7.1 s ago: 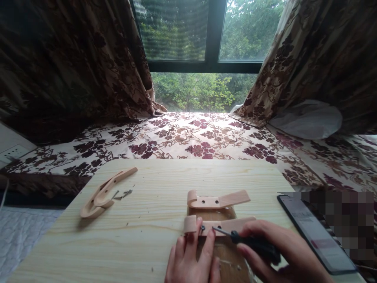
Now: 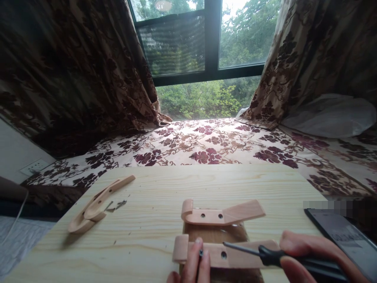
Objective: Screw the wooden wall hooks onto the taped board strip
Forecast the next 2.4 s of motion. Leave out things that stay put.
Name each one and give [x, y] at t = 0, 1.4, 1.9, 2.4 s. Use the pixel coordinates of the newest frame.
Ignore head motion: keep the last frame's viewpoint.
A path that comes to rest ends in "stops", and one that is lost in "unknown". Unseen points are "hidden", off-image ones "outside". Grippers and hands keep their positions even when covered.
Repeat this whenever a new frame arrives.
black-handled screwdriver: hidden [232, 241] [225, 235] [209, 240]

